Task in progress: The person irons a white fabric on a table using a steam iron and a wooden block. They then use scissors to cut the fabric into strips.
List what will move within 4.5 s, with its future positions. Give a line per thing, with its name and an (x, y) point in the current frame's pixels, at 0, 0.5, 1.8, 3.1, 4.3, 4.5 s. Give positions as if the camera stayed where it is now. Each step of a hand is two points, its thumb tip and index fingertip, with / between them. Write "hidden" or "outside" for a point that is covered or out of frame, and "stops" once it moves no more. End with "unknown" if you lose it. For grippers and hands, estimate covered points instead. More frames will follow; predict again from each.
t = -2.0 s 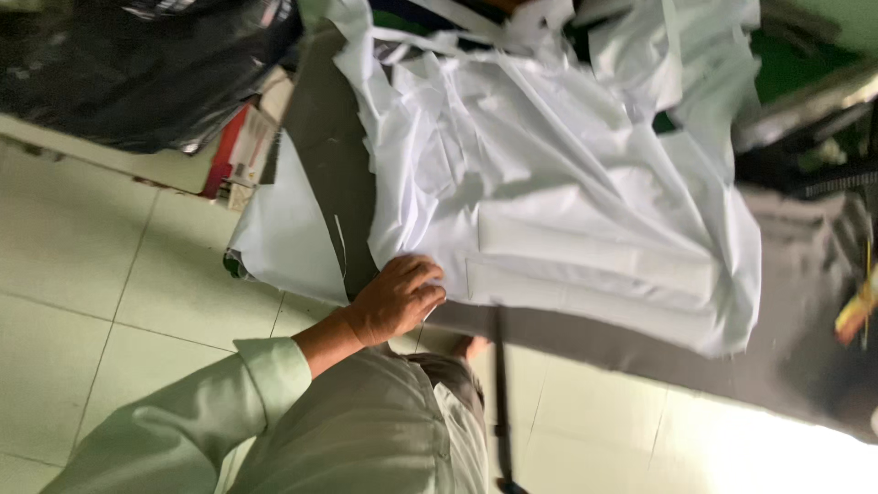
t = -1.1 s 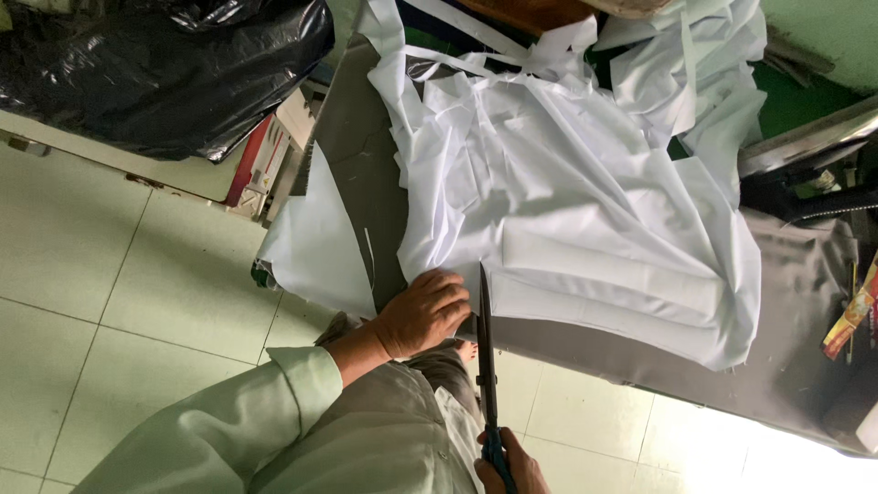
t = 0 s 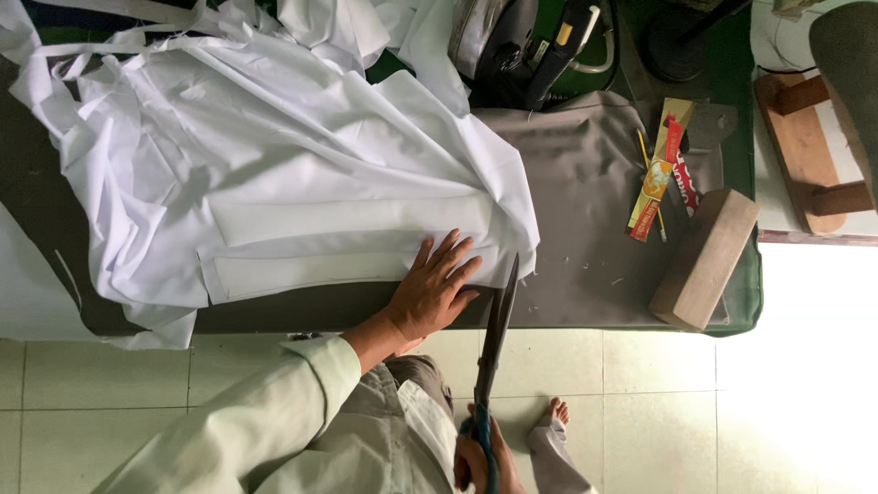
large scissors with blue handles: (487, 366) (491, 354) (592, 231) (526, 241) (438, 242) (434, 244)
left hand: (476, 297)/(481, 267) (472, 293)/(477, 265) (490, 279)/(410, 270) (499, 284)/(407, 277) (316, 289)/(255, 287) (312, 289)/(252, 288)
right hand: (460, 443)/(467, 418) (473, 440)/(475, 430) (668, 233)/(642, 243) (613, 253)/(582, 244) (523, 260)/(496, 254) (514, 259)/(491, 259)

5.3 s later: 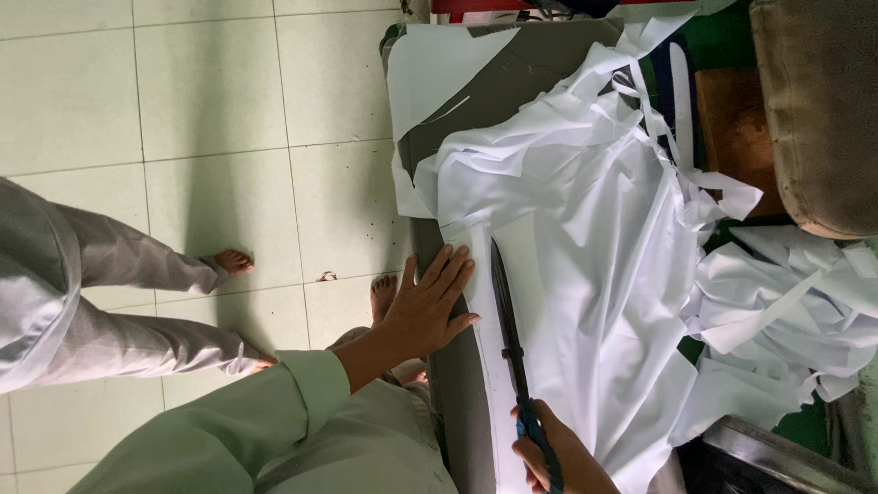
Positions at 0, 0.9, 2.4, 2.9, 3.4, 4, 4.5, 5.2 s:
large scissors with blue handles: (513, 353) (504, 332) outside outside outside outside outside outside
large white fabric piece: (583, 261) (583, 261) (583, 261) (575, 265) (577, 279) (555, 256) (530, 240) (540, 227)
stiff white fabric strip: (491, 357) (487, 362) outside outside stops
stiff white fabric strip: (539, 329) (539, 329) (539, 329) (538, 340) (558, 359) (488, 305) (472, 276) (487, 290)
left hand: (479, 323)/(473, 268) (468, 286)/(466, 258) (630, 482)/(612, 452) (512, 397)/(491, 405) (566, 177)/(566, 166) (497, 162)/(485, 156) (505, 402)/(540, 375) outside
right hand: (525, 452)/(510, 427) (501, 422)/(505, 396) outside outside outside outside (531, 442)/(573, 436) outside

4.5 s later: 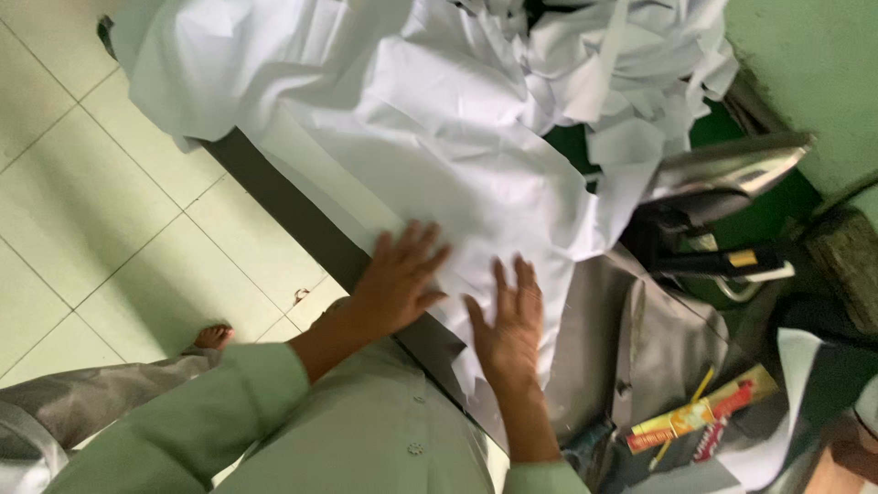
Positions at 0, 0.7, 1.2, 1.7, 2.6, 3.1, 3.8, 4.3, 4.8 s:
large scissors with blue handles: (623, 390) (626, 386) (512, 439) (399, 403) (470, 421) (496, 395) (523, 368) (515, 347) (490, 320)
large white fabric piece: (405, 144) (422, 130) stops
stiff white fabric strip: (354, 209) (378, 217) stops
thin white fabric offcut: hidden hidden hidden hidden hidden (465, 360) (459, 355) (449, 347) (435, 337)
left hand: (438, 293)/(446, 250) (493, 410)/(496, 405) (440, 339)/(452, 327) (438, 335)/(464, 310) (441, 326)/(457, 302) (449, 324)/(450, 329) (449, 319)/(454, 325) (448, 327)/(448, 339) (440, 343)/(442, 356)
right hand: (475, 310)/(506, 280) (581, 472)/(639, 434) outside/(471, 474) (329, 447)/(350, 433) (435, 480)/(439, 454) unknown

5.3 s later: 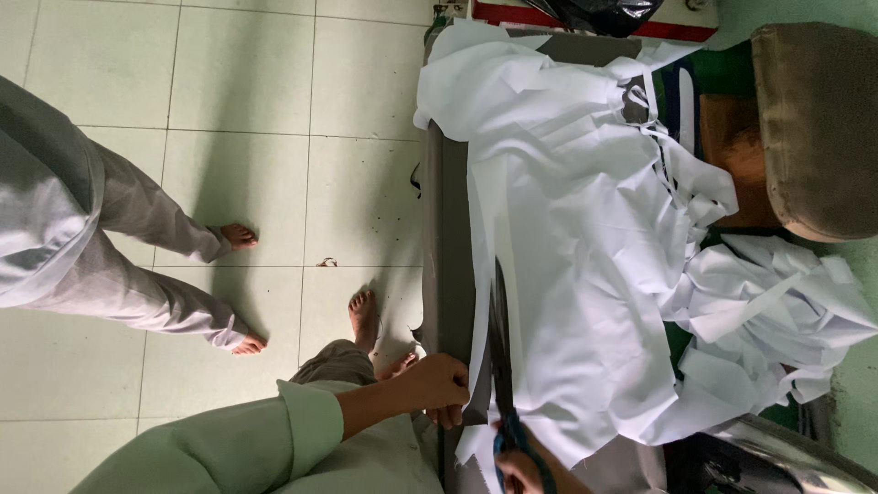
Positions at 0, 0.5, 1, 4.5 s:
large scissors with blue handles: (502, 370) (505, 325) (502, 291) hidden
thin white fabric offcut: (475, 377) (478, 364) (473, 355) outside
left hand: (467, 406)/(465, 411) (471, 410)/(465, 411) (467, 415)/(462, 417) (473, 481)/(506, 431)
right hand: (500, 464)/(490, 433) (508, 408)/(497, 388) (508, 364)/(500, 352) unknown

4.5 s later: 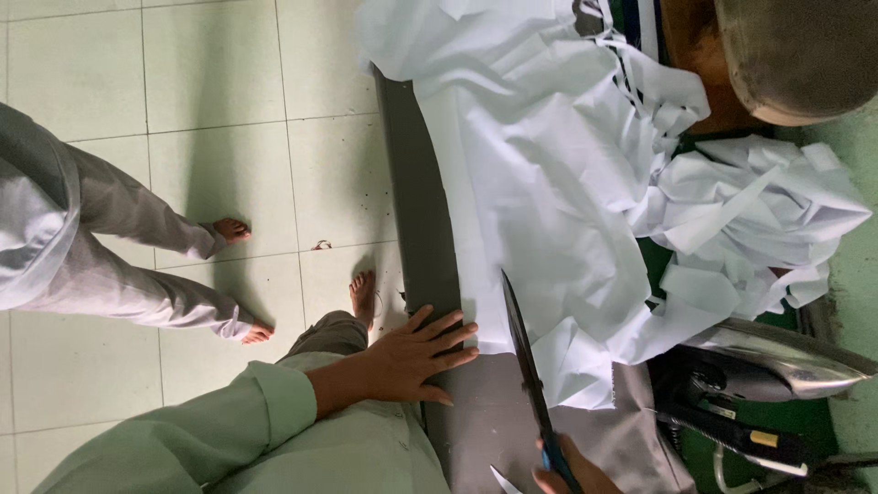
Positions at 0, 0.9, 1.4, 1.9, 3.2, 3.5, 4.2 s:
large scissors with blue handles: hidden hidden hidden hidden outside outside (589, 468)
large white fabric piece: (549, 158) (549, 158) (549, 158) (549, 158) (529, 159) (540, 138) (572, 79)
stiff white fabric strip: (469, 220) (469, 220) (469, 220) (469, 220) (469, 220) (469, 220) (517, 307)
left hand: (451, 410)/(478, 357) (444, 143)/(468, 132) (436, 85)/(458, 51) (431, 81)/(458, 45) (544, 341)/(541, 336) unknown

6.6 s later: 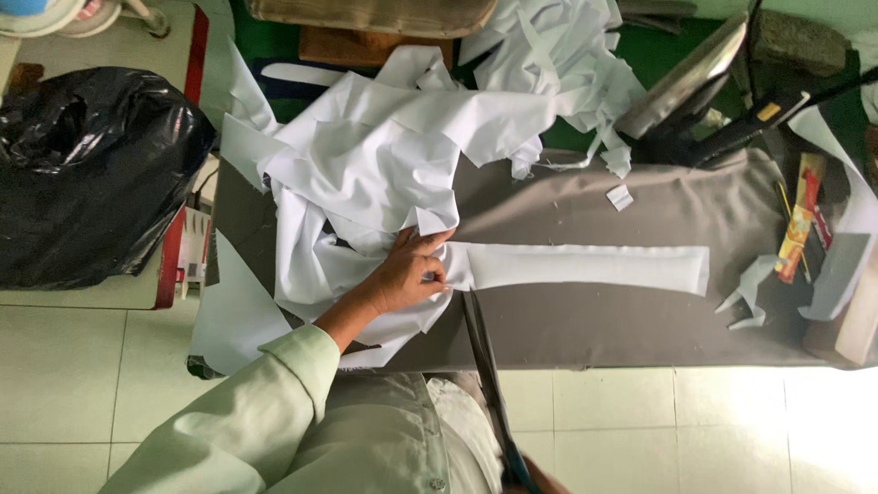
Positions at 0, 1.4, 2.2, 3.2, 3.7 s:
large scissors with blue handles: (491, 391) (741, 300) (736, 260) hidden hidden
stiff white fabric strip: (587, 266) (595, 268) (592, 268) (834, 291) hidden
left hand: (447, 294)/(435, 293) (453, 267)/(438, 251) (458, 273)/(453, 278) (845, 238)/(844, 200) (505, 294)/(497, 286)
right hand: (504, 493)/(498, 464) (709, 354)/(725, 340) (643, 301)/(650, 269) (847, 370)/(840, 353) unknown

